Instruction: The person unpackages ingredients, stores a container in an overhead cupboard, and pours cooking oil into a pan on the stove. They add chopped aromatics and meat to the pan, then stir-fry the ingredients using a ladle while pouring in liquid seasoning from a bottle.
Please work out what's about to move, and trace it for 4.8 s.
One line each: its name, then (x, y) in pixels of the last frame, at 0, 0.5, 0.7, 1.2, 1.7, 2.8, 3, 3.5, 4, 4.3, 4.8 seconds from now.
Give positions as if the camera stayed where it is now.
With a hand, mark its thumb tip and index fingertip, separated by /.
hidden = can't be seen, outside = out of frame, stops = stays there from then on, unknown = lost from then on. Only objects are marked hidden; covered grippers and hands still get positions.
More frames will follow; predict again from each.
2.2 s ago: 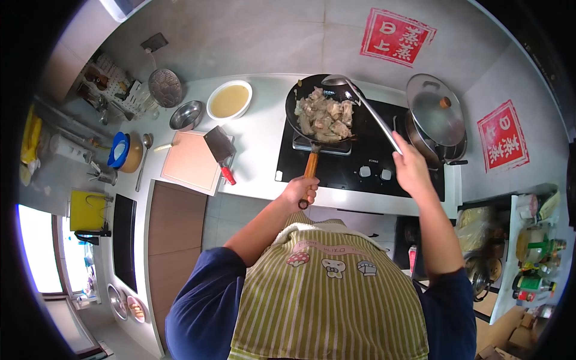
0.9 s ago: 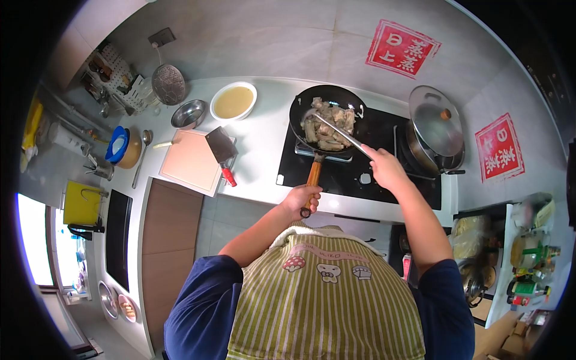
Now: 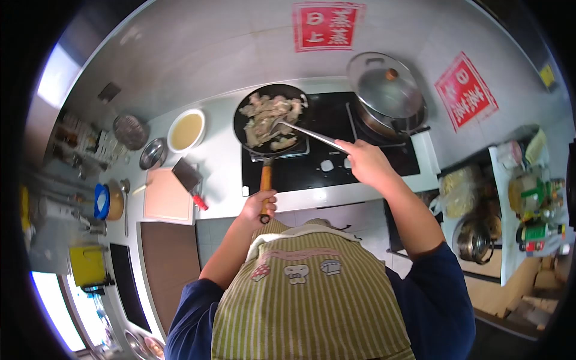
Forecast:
long steel ladle: (312, 135) (318, 137) (324, 135) (326, 132) (305, 121) hidden hidden (291, 165) stops
left hand: (273, 190)/(269, 193) (273, 191)/(272, 193) (273, 190)/(272, 193) (278, 197)/(275, 200) (282, 188)/(280, 192) (46, 170)/(47, 164) (54, 218)/(48, 209) (87, 243)/(75, 238) (65, 280)/(44, 266) unknown
right hand: (354, 159)/(340, 141) (359, 167)/(343, 148) (373, 165)/(355, 146) (369, 156)/(354, 137) (334, 160)/(328, 138) (83, 195)/(61, 181) (52, 194)/(39, 186) (46, 218)/(39, 213) (108, 257)/(99, 244) (165, 280)/(160, 262) (170, 286)/(174, 288)

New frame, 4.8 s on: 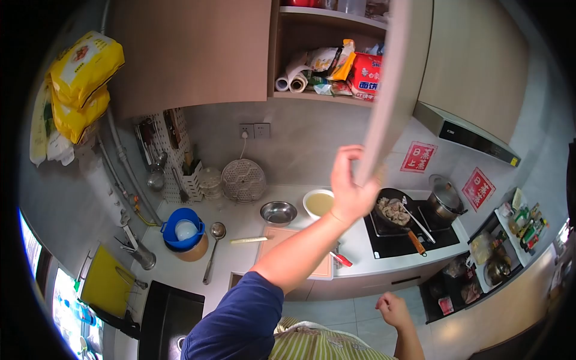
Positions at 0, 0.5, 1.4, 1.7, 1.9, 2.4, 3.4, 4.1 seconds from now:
long steel ladle: (418, 222) (418, 222) (418, 222) (419, 213) (422, 202) (422, 203) (432, 206) (422, 211)
beige cupboard door: (398, 76) (344, 67) hidden hidden hidden hidden hidden hidden
left hand: (382, 168)/(365, 156) (273, 126)/(276, 130) (405, 262)/(406, 267) (414, 240)/(416, 245) (414, 241)/(415, 244) (412, 241)/(414, 243) (417, 241)/(417, 244) (418, 241)/(417, 244)
right hand: (379, 302)/(381, 303) (401, 316)/(399, 316) (451, 269)/(449, 269) (428, 238)/(429, 224) (431, 219)/(429, 209) (436, 208)/(430, 203) (448, 211)/(441, 206) (423, 225)/(421, 218)

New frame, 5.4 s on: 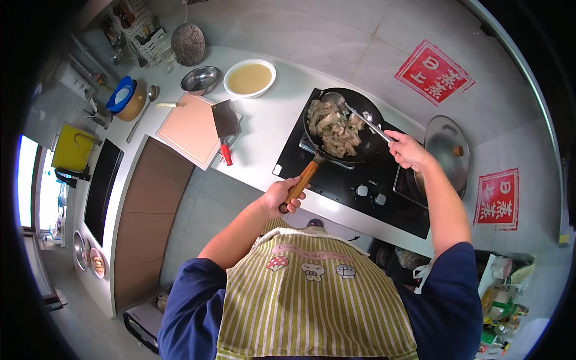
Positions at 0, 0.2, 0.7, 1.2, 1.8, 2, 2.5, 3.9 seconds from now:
long steel ladle: (367, 122) (378, 133) (383, 116) (364, 139) (414, 138) (415, 142) (400, 151) (386, 140)
right hand: (390, 145)/(384, 134) (408, 159)/(399, 142) (411, 138)/(402, 123) (413, 147)/(400, 140) (454, 167)/(446, 154) (454, 168)/(447, 154) (432, 173)/(425, 161) (403, 172)/(402, 154)

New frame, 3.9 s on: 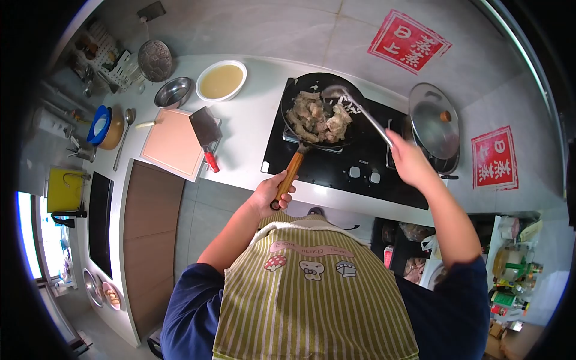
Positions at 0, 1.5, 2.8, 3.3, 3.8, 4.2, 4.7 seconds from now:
long steel ladle: (368, 117) (388, 136) (350, 140) (328, 162) (362, 186) (362, 186) (349, 166)
green-labelled sauce bottle with black cap: (506, 300) (506, 300) (506, 300) (506, 300) (506, 300) (513, 313) (416, 268)
left hand: (284, 170)/(295, 179) (281, 172)/(296, 178) (294, 171)/(303, 180) (301, 183)/(322, 188) (318, 195)/(341, 200) (422, 278)/(424, 273) (420, 323)/(440, 284)
right hand: (392, 147)/(387, 129) (423, 155)/(413, 144) (360, 175)/(362, 159) (328, 195)/(336, 177) (526, 304)/(528, 310) (528, 308)/(535, 309) (500, 311)/(501, 292)

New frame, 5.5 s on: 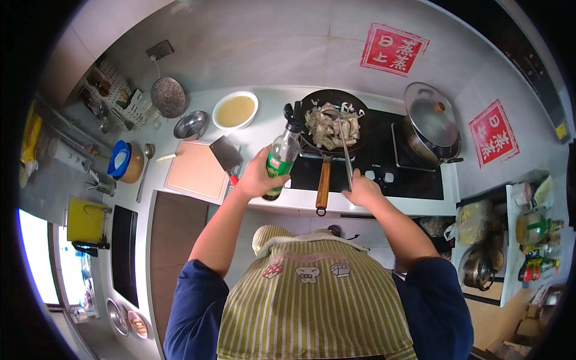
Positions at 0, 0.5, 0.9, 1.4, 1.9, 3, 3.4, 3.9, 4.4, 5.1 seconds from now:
long steel ladle: (345, 146) (359, 147) (353, 150) (353, 149) (356, 150) (364, 155) (364, 134) (349, 127) (371, 132) (369, 156)
green-labelled sauce bottle with black cap: (283, 157) (291, 130) (284, 134) (281, 132) (283, 131) (292, 131) (268, 157) (259, 161) stops
left hand: (287, 179)/(276, 146) (288, 148)/(283, 124) (282, 148)/(282, 126) (279, 145)/(281, 125) (278, 144)/(281, 126) (298, 145)/(289, 121) (281, 167)/(269, 149) (269, 171)/(252, 161) (271, 182)/(252, 177) (333, 190)/(328, 196)
right hand: (346, 188)/(359, 170) (374, 158)/(370, 163) (364, 158)/(355, 162) (364, 157)/(355, 161) (365, 155)/(358, 162) (377, 162)/(370, 168) (365, 161)/(368, 148) (354, 149)/(353, 136) (414, 159)/(396, 138) (402, 183)/(389, 162)

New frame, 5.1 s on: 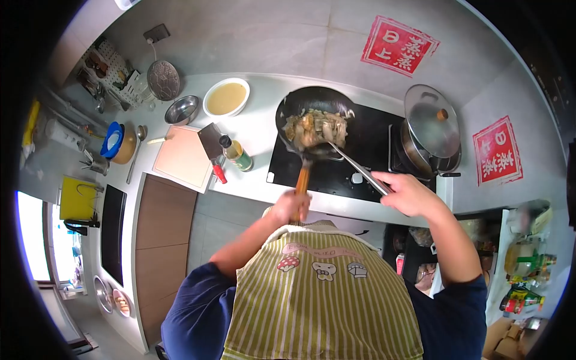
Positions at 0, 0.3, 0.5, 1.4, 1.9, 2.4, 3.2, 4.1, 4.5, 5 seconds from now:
black wok with wooden handle: (316, 124) (319, 119) (320, 112) (324, 103) (322, 108) (319, 116) stops
long steel ladle: (351, 162) (342, 135) (348, 144) (356, 139) (356, 144) (347, 131) (335, 106) (383, 115) (376, 139) (353, 95)
left hand: (311, 192)/(305, 198) (317, 198)/(314, 198) (317, 184)/(311, 187) (315, 173)/(310, 173) (315, 177)/(312, 177) (309, 186)/(308, 185) (293, 178)/(306, 186) stops
right hand: (383, 198)/(373, 172) (362, 176)/(358, 151) (376, 182)/(365, 157) (388, 170)/(377, 152) (385, 178)/(375, 158) (354, 155)/(355, 138) (357, 124)/(346, 111) (434, 139)/(409, 122) (415, 163)/(394, 145) (378, 117)/(367, 105)

